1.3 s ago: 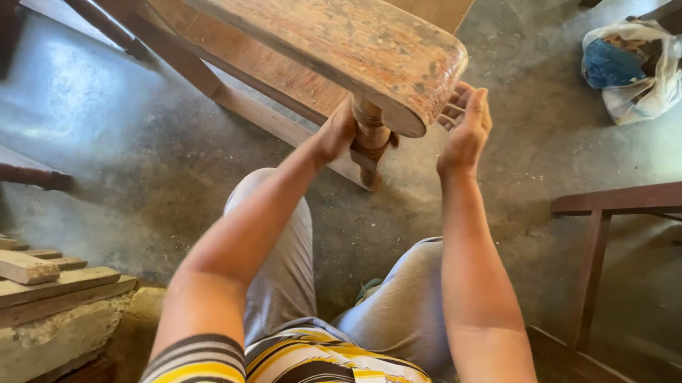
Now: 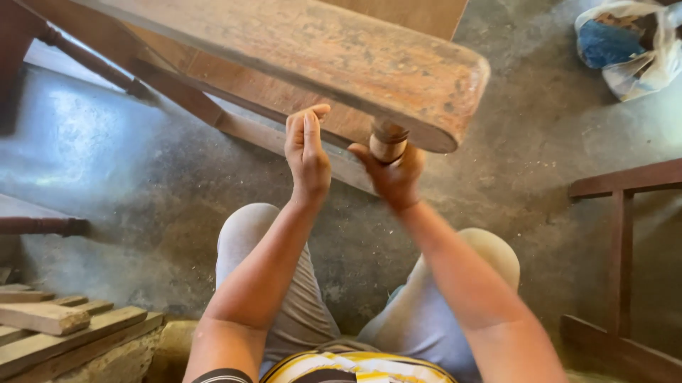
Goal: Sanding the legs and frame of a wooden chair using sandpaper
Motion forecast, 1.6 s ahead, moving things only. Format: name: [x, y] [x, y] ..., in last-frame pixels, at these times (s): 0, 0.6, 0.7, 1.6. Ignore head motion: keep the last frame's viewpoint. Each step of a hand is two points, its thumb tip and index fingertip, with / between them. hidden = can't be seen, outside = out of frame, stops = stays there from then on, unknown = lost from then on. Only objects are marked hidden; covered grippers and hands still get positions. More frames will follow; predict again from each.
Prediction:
small piece of sandpaper: hidden [394, 163] [396, 160] [415, 149]
left hand: [312, 116]/[332, 122] [306, 129]/[317, 131] [303, 128]/[314, 130] [327, 137]/[336, 141]
right hand: [341, 156]/[383, 134] [384, 155]/[415, 140] [395, 159]/[420, 130] [420, 153]/[402, 132]

